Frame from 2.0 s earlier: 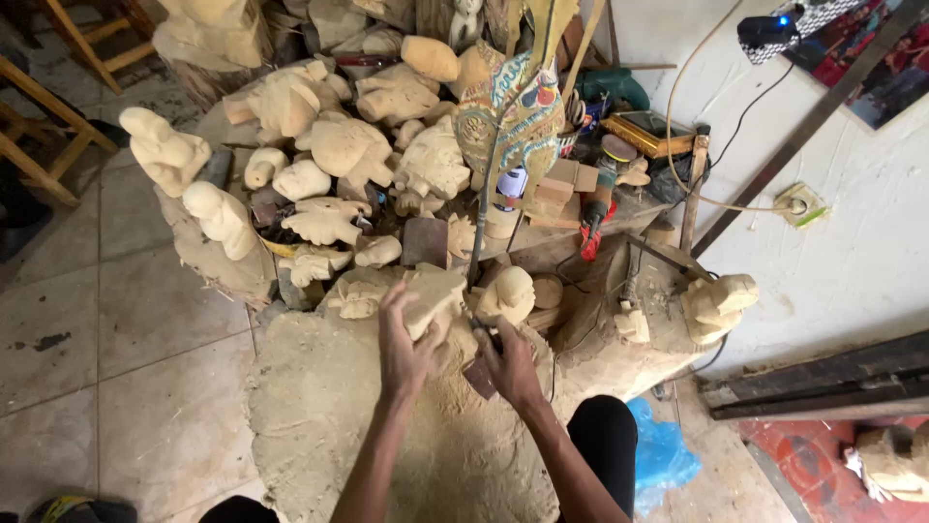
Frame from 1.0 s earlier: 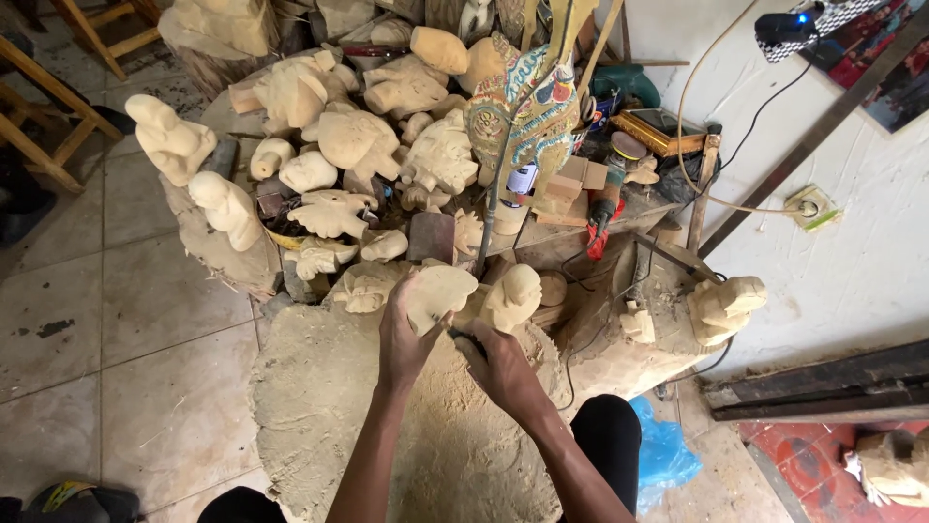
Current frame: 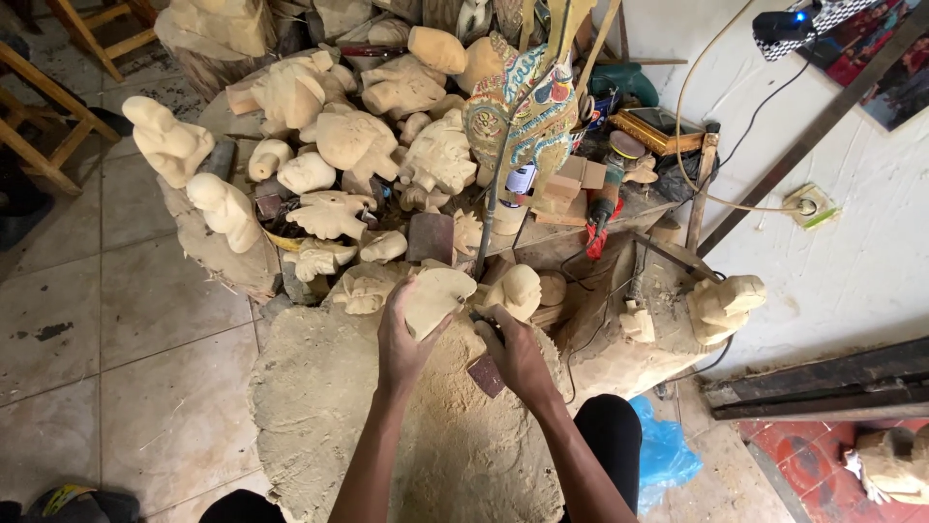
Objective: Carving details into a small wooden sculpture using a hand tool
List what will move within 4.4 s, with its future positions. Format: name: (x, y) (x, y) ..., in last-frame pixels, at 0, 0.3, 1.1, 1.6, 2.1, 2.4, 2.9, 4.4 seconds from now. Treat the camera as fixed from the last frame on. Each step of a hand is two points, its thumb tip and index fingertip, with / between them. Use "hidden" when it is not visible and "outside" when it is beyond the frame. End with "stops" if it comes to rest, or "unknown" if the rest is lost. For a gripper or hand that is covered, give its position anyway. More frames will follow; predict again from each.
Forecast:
left hand: (451, 315)/(412, 281) (451, 318)/(412, 283) (450, 315)/(410, 280) (453, 316)/(414, 281) (455, 315)/(415, 279) (457, 314)/(420, 278) (458, 313)/(422, 277) (459, 323)/(437, 286)

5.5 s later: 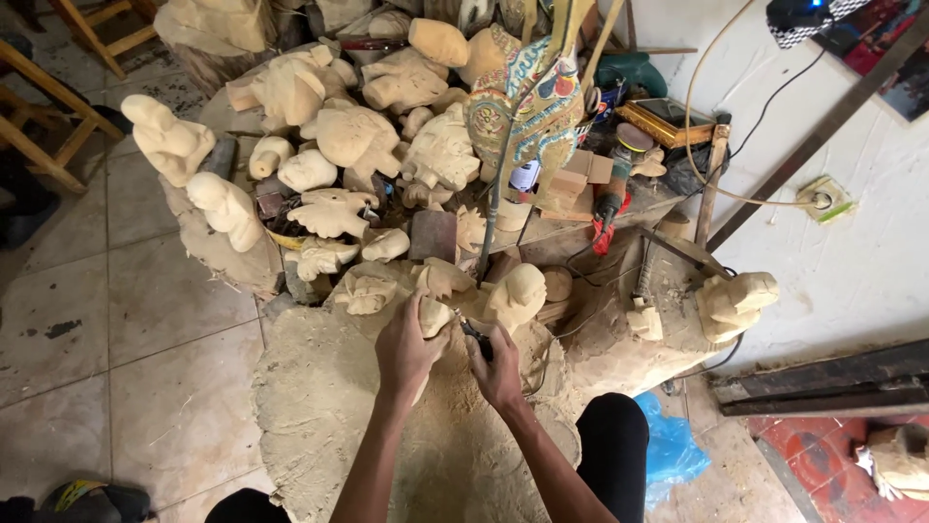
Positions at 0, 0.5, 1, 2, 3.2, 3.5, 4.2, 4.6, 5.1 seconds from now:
left hand: (453, 328)/(426, 291) (454, 346)/(434, 289) (457, 352)/(452, 294) (457, 344)/(444, 283) (453, 346)/(442, 285) stops

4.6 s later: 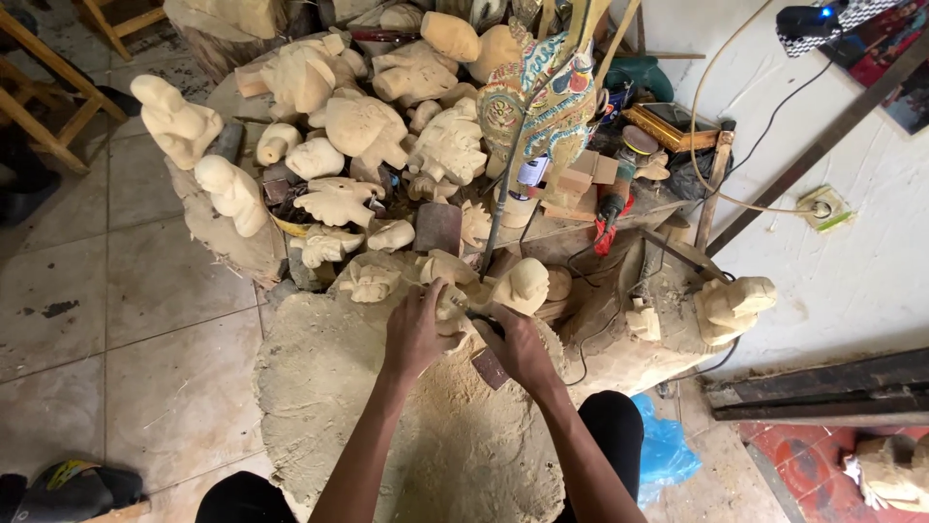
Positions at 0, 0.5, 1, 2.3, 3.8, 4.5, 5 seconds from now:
black corded rotary carving tool: (486, 321) (490, 320) (492, 313) (478, 339) stops

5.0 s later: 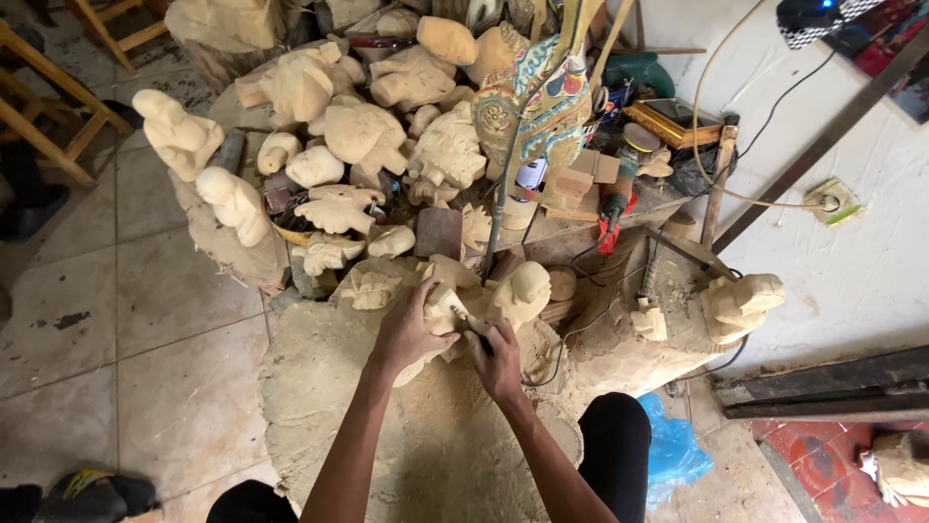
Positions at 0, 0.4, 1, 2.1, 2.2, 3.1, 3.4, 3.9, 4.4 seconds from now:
black corded rotary carving tool: (480, 338) (481, 337) (483, 330) (487, 342) (488, 346) stops
right hand: (467, 332)/(469, 320) (470, 333)/(472, 319) (472, 330)/(469, 315) (468, 344)/(472, 336) (474, 352)/(473, 341) (479, 345)/(478, 336) (473, 351)/(476, 343) stops

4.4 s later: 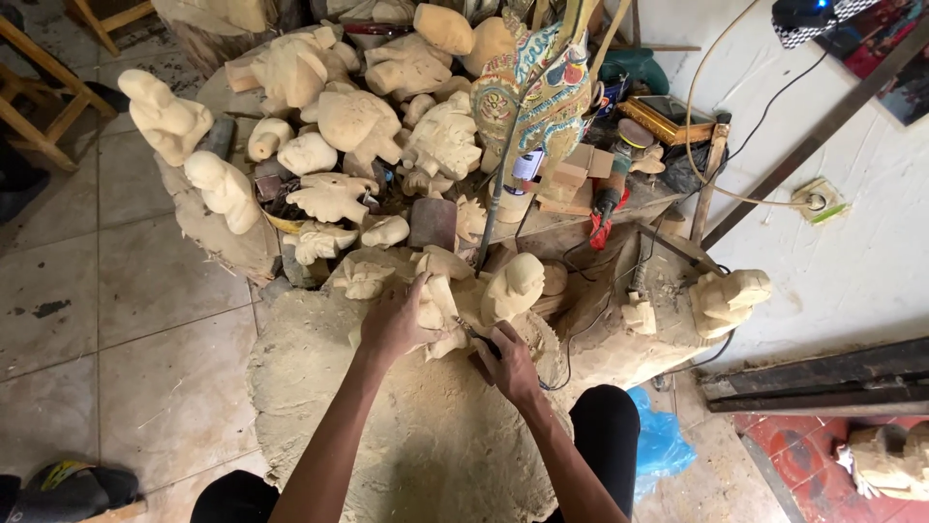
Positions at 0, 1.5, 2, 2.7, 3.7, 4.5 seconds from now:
small pale wooden figurine: (436, 312) (439, 312) (429, 333) (432, 324) stops
left hand: (440, 334)/(426, 273) (443, 335)/(430, 275) (426, 359)/(431, 297) (456, 343)/(440, 293) (450, 344)/(435, 291) (450, 348)/(437, 295)
right hand: (473, 342)/(476, 339) (476, 351)/(478, 346) (478, 340)/(479, 329) (479, 328)/(480, 318) (472, 343)/(477, 339) (477, 338)/(479, 330)

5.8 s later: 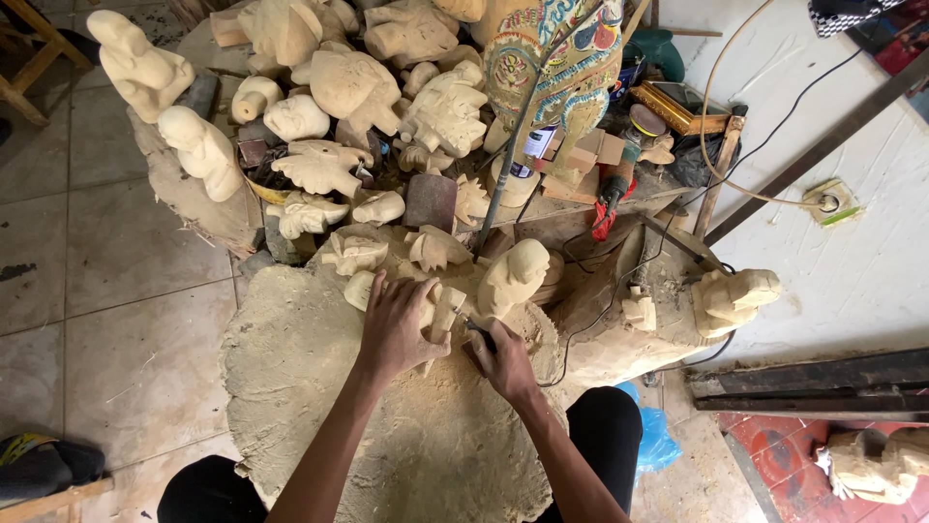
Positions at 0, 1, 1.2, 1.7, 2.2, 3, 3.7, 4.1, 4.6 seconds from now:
black corded rotary carving tool: (483, 336) (480, 341) (482, 342) (479, 345) (479, 353) (481, 351) (487, 338) (481, 354) (481, 359)
left hand: (444, 340)/(434, 282) (441, 337)/(431, 279) (440, 336)/(432, 278) (426, 298)/(430, 274) stops
right hand: (472, 337)/(469, 328) (469, 343)/(465, 335) (469, 339)/(465, 331) (468, 346)/(465, 340) (469, 358)/(464, 352) (469, 356)/(463, 347) (473, 340)/(470, 333) (468, 361)/(466, 357) (464, 363)/(468, 364)

